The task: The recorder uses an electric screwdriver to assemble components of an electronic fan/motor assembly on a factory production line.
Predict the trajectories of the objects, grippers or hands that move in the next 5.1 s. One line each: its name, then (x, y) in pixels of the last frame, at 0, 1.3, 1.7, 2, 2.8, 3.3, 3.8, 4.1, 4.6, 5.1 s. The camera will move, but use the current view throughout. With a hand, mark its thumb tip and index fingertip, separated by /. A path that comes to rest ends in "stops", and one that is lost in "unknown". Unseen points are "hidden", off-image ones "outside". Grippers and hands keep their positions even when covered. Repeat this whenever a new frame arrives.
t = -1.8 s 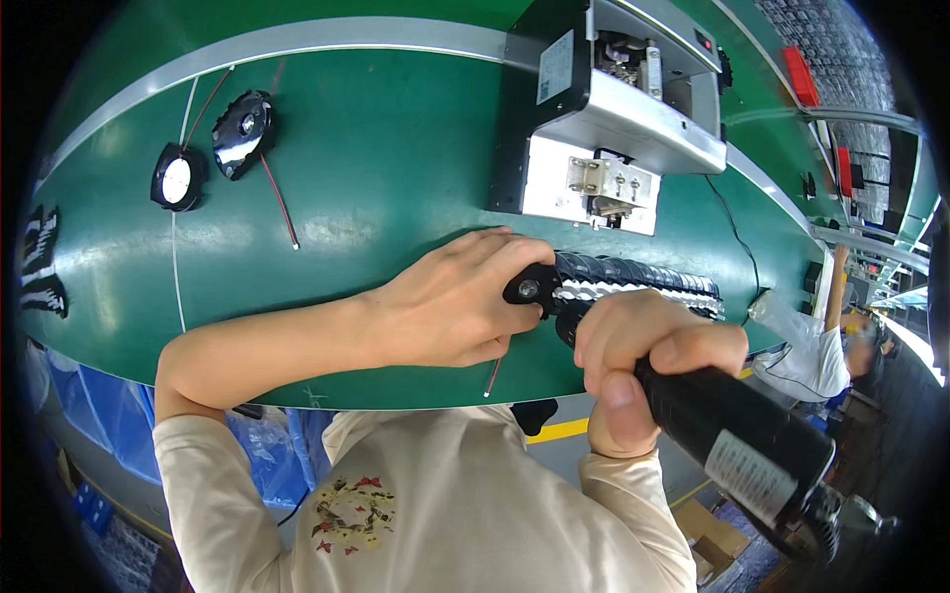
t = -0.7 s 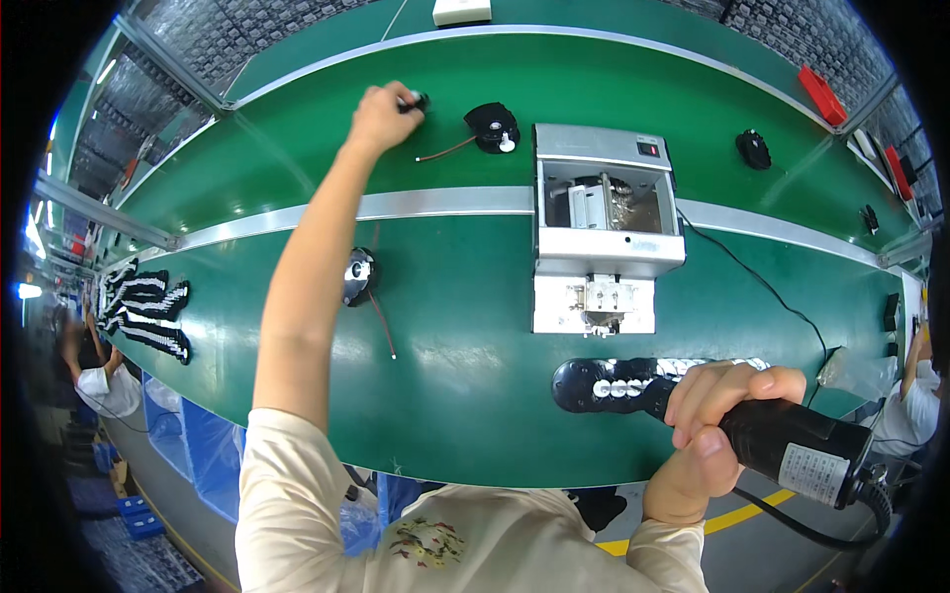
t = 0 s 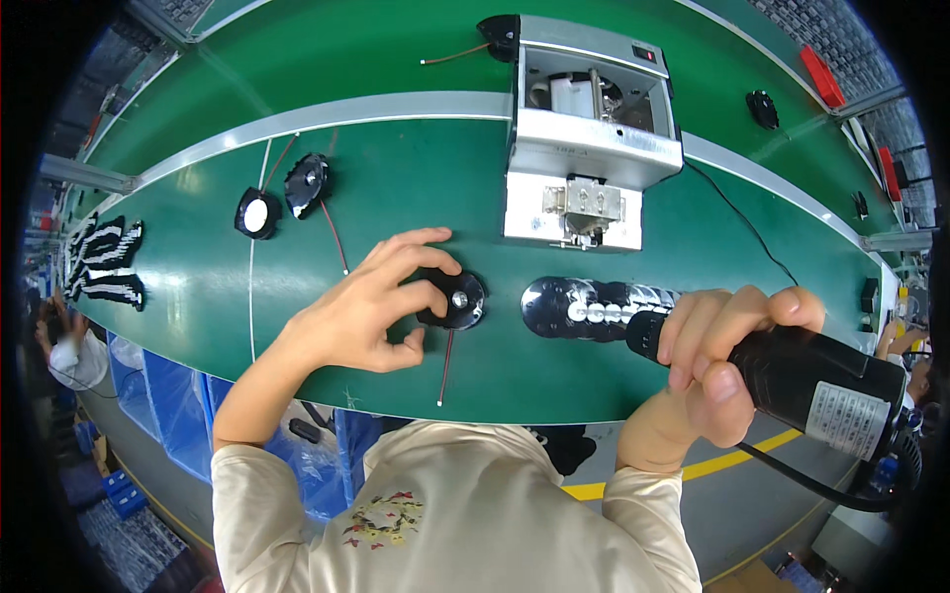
black electric screwdriver: (779, 374) (730, 174) (691, 300) (671, 292) (741, 229) (679, 344) (715, 180) (683, 298) (649, 372) (663, 394)
black blower fan with red wire: (450, 298) (522, 297) (508, 292) (507, 292) (508, 295) stops
left hand: (418, 315)/(435, 305) (529, 343)/(538, 334) (520, 343)/(540, 337) (521, 344)/(540, 338) (524, 341)/(540, 335) (527, 344)/(546, 335) (523, 343)/(539, 335) (527, 343)/(543, 335) (529, 345)/(545, 335) (518, 349)/(542, 336)
right hand: (710, 372)/(790, 273) (704, 151)/(717, 58) (659, 301)/(729, 218) (620, 288)/(669, 220) (690, 200)/(728, 107) (650, 338)/(729, 249) (688, 162)/(709, 66) (665, 299)/(710, 187) (590, 356)/(664, 307) (567, 363)/(620, 327)

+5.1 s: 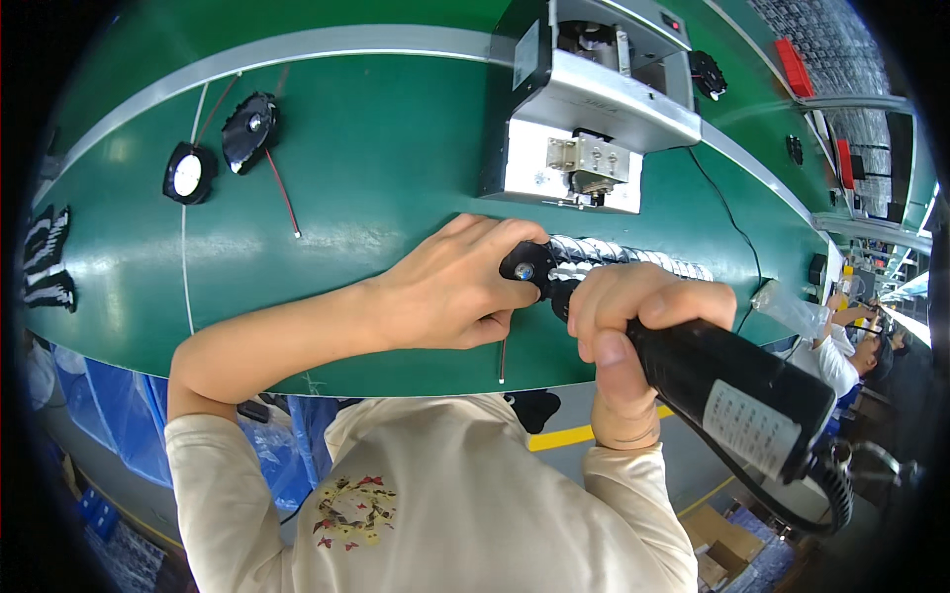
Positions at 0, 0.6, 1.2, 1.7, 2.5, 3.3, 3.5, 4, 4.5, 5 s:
black electric screwdriver: (701, 374) (781, 380) (800, 364) (797, 367) (787, 160) (711, 269) (710, 275) (794, 231) (731, 304) (688, 362)
black blower fan with red wire: (525, 270) (386, 5) outside stops
black blower fan with red wire: (249, 130) (249, 130) (535, 273) (557, 272) (529, 267) stops
left hand: (499, 314)/(528, 300) (296, 119)/(301, 74) (489, 304)/(528, 292) (510, 301)/(546, 292) (509, 300)/(524, 294) (510, 305)/(532, 296) (509, 303)/(531, 297) (507, 302)/(529, 296) (509, 306)/(531, 297) (506, 310)/(531, 298)
right hand: (595, 340)/(657, 305) (736, 376)/(825, 304) (759, 391)/(831, 294) (764, 426)/(827, 314) (753, 136)/(768, 60) (641, 260)/(700, 204) (614, 259)/(679, 211) (780, 212)/(833, 126) (707, 298)/(779, 215) (598, 343)/(684, 311)

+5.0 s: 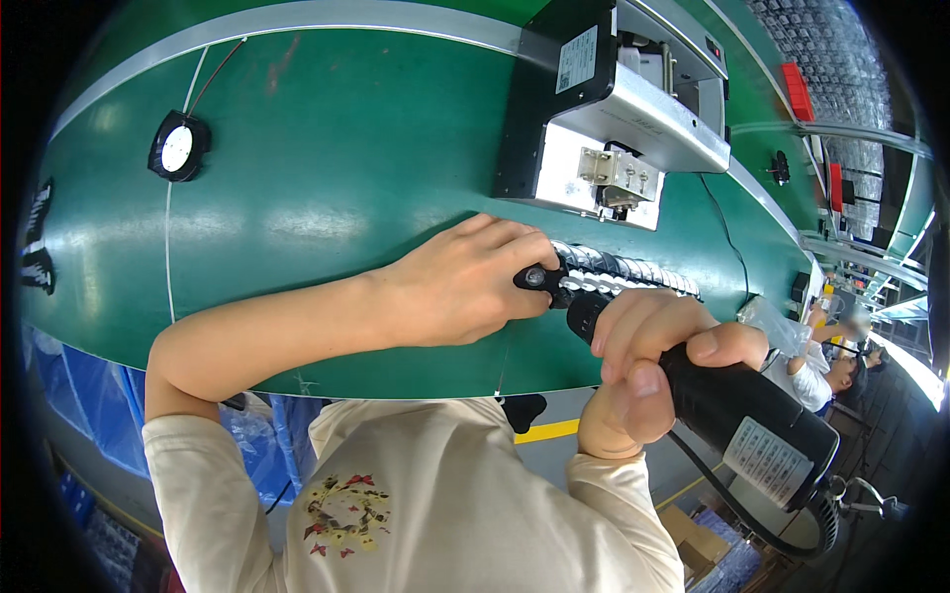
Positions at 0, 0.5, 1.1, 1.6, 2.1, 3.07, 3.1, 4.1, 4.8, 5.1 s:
black electric screwdriver: (710, 388) (724, 355) (779, 380) (781, 370) (786, 372) (806, 367) (809, 362) (755, 320) (747, 311) (811, 265)
black blower fan with red wire: (534, 276) (541, 275) (795, 112) stops
black blower fan with red wire: (178, 147) (178, 147) (178, 147) (232, 162) (244, 146) (563, 276) (563, 276) (535, 274) (539, 268) (542, 260)
left hand: (510, 314)/(537, 304) (502, 316)/(539, 301) (197, 122)/(207, 71) (238, 150)/(241, 128) (259, 172)/(242, 133) (517, 304)/(552, 293) (518, 304)/(551, 292) (513, 311)/(534, 299) (519, 305)/(537, 297) (516, 295)/(538, 288)
right hand: (625, 365)/(709, 340) (648, 353)/(717, 297) (750, 378)/(842, 305) (756, 371)/(814, 299) (757, 373)/(811, 300) (772, 393)/(850, 311) (780, 388)/(857, 307) (720, 315)/(791, 241) (677, 297)/(758, 236) (792, 234)/(848, 168)

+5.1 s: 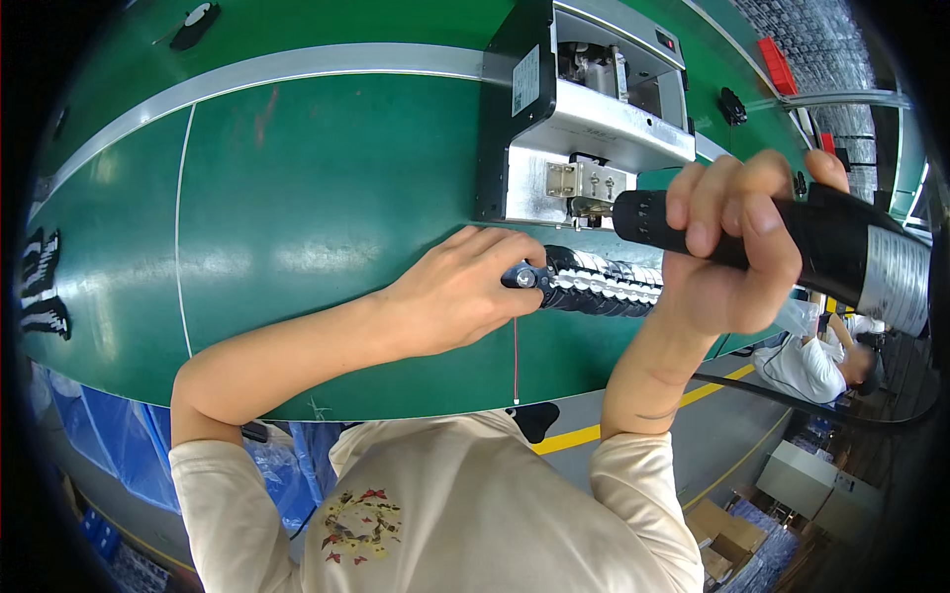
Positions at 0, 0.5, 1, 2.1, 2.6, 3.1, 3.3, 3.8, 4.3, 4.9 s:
black electric screwdriver: (779, 245) (722, 326) (697, 364) (738, 238) (832, 243) (838, 242) (809, 288) (797, 349) (788, 349) (802, 293)
black blower fan with red wire: (524, 276) (523, 277) (523, 279) (299, 86) outside stops
black blower fan with red wire: (194, 25) (194, 25) (194, 25) (194, 25) outside (383, 88) (426, 250) (564, 328) (602, 294) (573, 296)
left hand: (508, 311)/(528, 302) (516, 313)/(529, 302) (502, 318)/(528, 304) (238, 134)/(272, 61) outside (307, 43)/(304, 65) (332, 176)/(331, 174) (472, 334)/(482, 316) (522, 315)/(549, 299) (509, 315)/(523, 303)
right hand: (755, 217)/(807, 135) (676, 311)/(738, 237) (596, 341)/(672, 311) (704, 232)/(739, 194) (870, 272)/(884, 223) (900, 295)/(911, 233) (871, 343)/(889, 276) (791, 377)/(837, 294) (767, 386)/(820, 306) (805, 283)/(835, 185)

